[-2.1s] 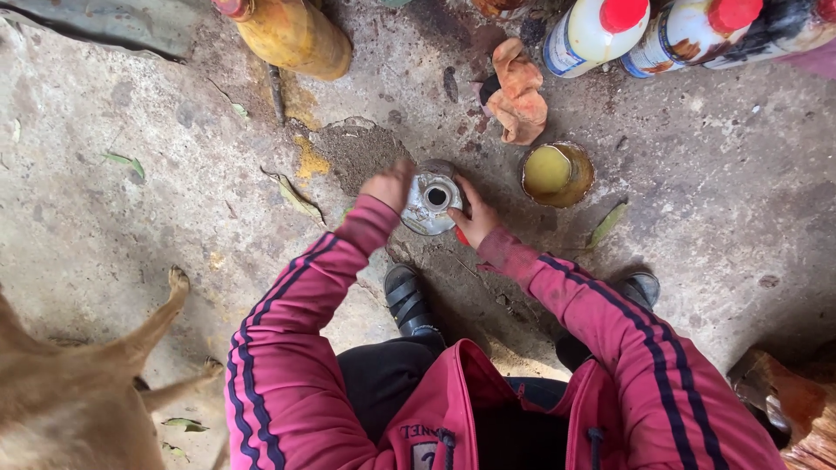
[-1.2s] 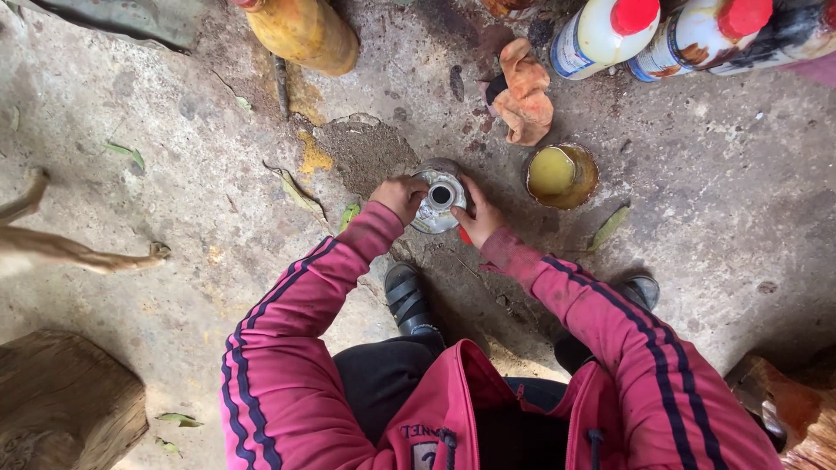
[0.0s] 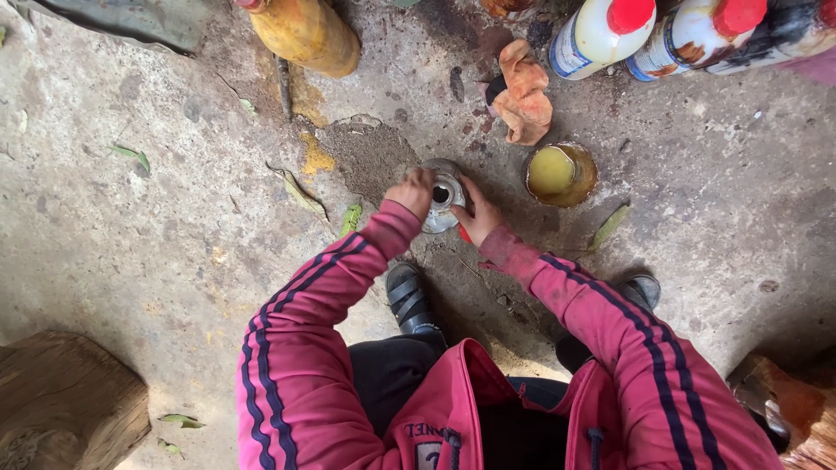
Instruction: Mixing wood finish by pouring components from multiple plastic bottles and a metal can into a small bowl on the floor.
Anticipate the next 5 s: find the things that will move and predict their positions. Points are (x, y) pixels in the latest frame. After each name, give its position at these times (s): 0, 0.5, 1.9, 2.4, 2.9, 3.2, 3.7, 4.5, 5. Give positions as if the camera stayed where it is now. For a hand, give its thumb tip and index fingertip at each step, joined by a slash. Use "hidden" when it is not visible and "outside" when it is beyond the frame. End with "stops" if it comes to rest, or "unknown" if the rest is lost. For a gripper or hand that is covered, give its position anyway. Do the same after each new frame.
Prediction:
metal can with label: (441, 201) (432, 196) (453, 197) (459, 195) (459, 195) (451, 194) stops
red screw cap of the can: (464, 234) (480, 211) (463, 189) (469, 186) (478, 181) (468, 178) (471, 190) (465, 188) (471, 190)
left hand: (426, 181)/(426, 176) (398, 187)/(399, 156) (458, 235)/(449, 157) (460, 228)/(449, 156) (452, 227)/(442, 157) (450, 228)/(435, 159) (441, 233)/(441, 159) stops
right hand: (451, 210)/(461, 177) (459, 220)/(469, 184) (464, 203)/(452, 172) (473, 195)/(454, 169) (472, 192)/(479, 163) (458, 192)/(469, 166) (471, 210)/(459, 180) (468, 202)/(461, 170) (477, 205)/(470, 181)

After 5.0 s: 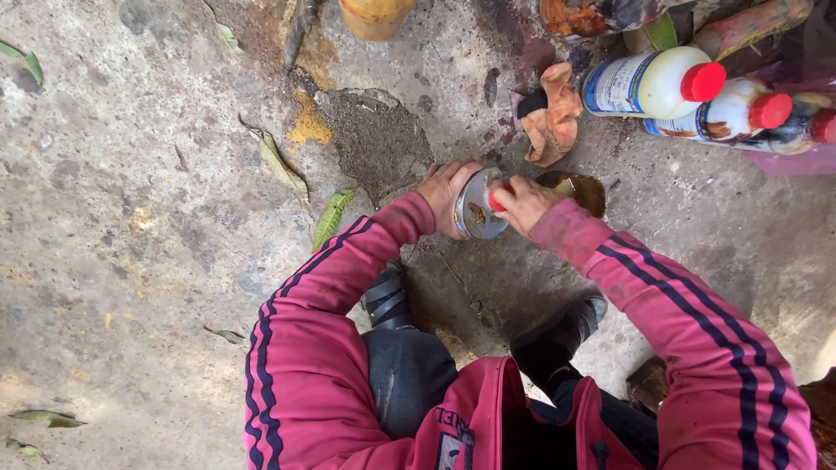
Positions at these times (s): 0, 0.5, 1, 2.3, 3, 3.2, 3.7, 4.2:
metal can with label: (479, 205) (478, 207) (476, 201) (477, 194) (464, 187) (476, 153) (534, 64) (546, 37)
red screw cap of the can: (498, 198) (498, 199) (495, 196) hidden (482, 170) (489, 136) (556, 13) hidden
brown-stained clear plastic bottle with red cap: (601, 13) (601, 13) (601, 13) (601, 13) (601, 13) (601, 13) outside outside
left hand: (469, 239)/(483, 163) (470, 238)/(483, 163) (465, 237)/(484, 162) (477, 229)/(484, 156) (470, 221)/(468, 151) (473, 189)/(461, 114) (470, 112)/(507, 49) (535, 90)/(536, 10)
right hand: (500, 215)/(498, 189) (494, 211)/(501, 183) (491, 201)/(494, 174) (490, 175)/(506, 176) (472, 171)/(490, 168) (525, 141)/(526, 142) outside outside

